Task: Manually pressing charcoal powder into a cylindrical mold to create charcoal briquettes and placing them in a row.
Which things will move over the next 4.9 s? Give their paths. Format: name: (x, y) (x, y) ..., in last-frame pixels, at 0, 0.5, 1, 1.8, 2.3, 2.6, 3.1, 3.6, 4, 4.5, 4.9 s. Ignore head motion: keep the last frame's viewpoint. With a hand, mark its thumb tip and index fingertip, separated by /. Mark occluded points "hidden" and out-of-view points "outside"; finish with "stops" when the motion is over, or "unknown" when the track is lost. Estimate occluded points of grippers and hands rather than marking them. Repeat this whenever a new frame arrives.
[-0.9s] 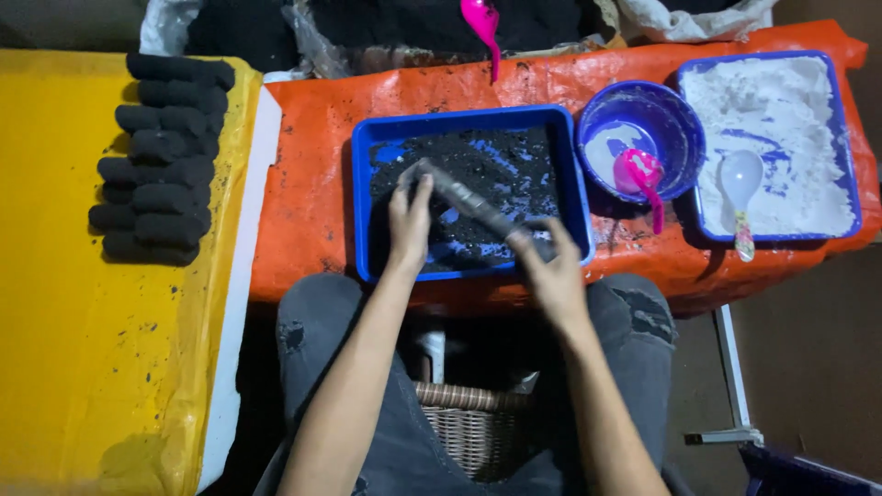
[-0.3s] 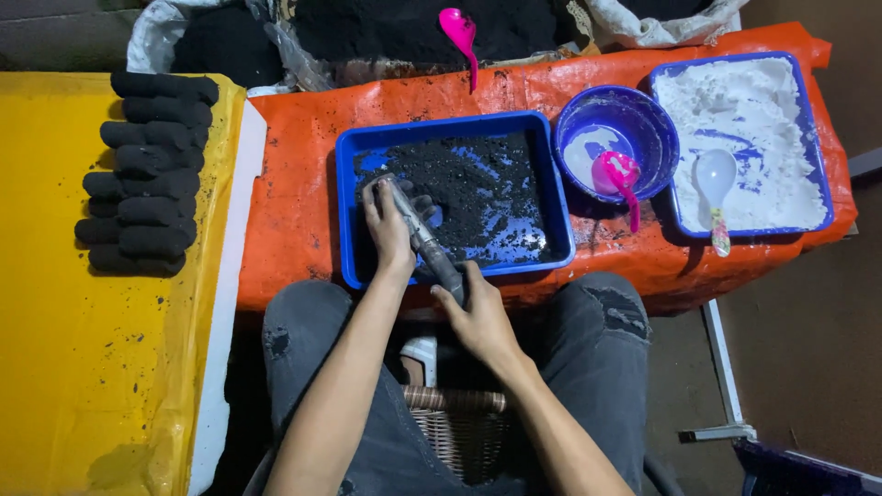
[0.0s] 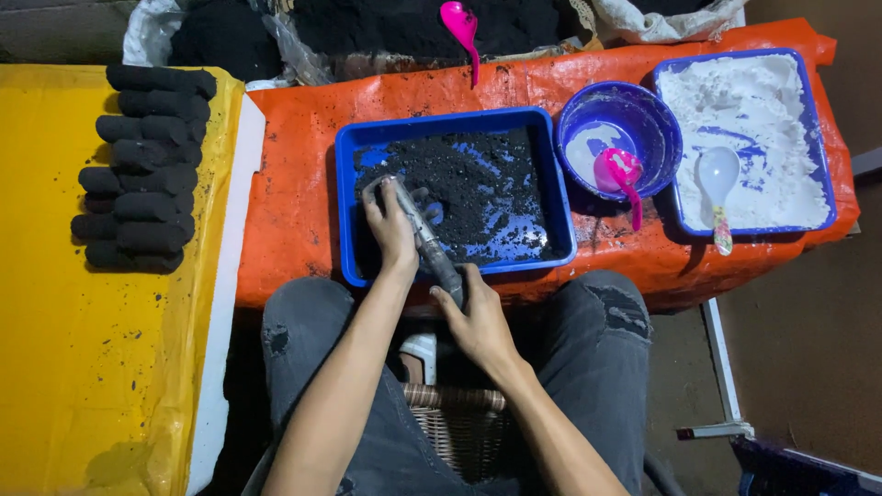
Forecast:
metal cylindrical mold with plunger: (425, 240) (429, 239) (435, 240) (447, 235) (452, 234) (472, 235) (470, 233) (465, 233) (460, 236) (470, 230) (477, 227)
short pressed charcoal piece: hidden hidden hidden hidden hidden (463, 181) (457, 179) (455, 180) (444, 178) (425, 179) (420, 181)
left hand: (391, 177)/(391, 175) (401, 172)/(414, 179) (440, 193)/(433, 204) (463, 201)/(454, 221) (464, 197)/(457, 214) (494, 206)/(484, 223) (474, 167)/(473, 190) (458, 173)/(460, 184) (434, 170)/(439, 175) (432, 172)/(430, 166) (436, 177)/(434, 172)
right hand: (434, 290)/(448, 276) (436, 288)/(451, 275) (440, 282)/(453, 300) (448, 269)/(452, 279) (455, 256)/(470, 262) (485, 240)/(490, 250) (474, 249)/(468, 265) (471, 249)/(467, 269) (465, 254)/(461, 274) (477, 251)/(469, 265) (480, 247)/(473, 261)

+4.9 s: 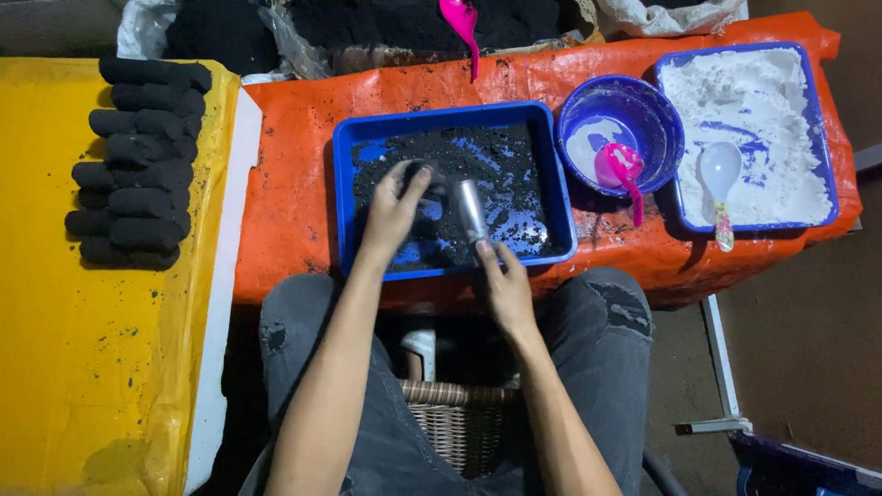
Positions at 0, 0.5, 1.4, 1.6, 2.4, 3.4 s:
metal cylindrical mold with plunger: (475, 225) (513, 214) (482, 218) (469, 220) (425, 228) (420, 228)
short pressed charcoal piece: (418, 178) (415, 190) (394, 181) (402, 180) hidden hidden
left hand: (434, 174)/(432, 169) (406, 221)/(392, 192) (385, 168)/(398, 158) (420, 175)/(426, 173) (367, 160)/(376, 171) (361, 149)/(378, 163)
right hand: (478, 245)/(471, 259) (507, 230)/(521, 246) (478, 240)/(492, 250) (476, 240)/(486, 246) (463, 267)/(472, 257) (449, 274)/(467, 260)

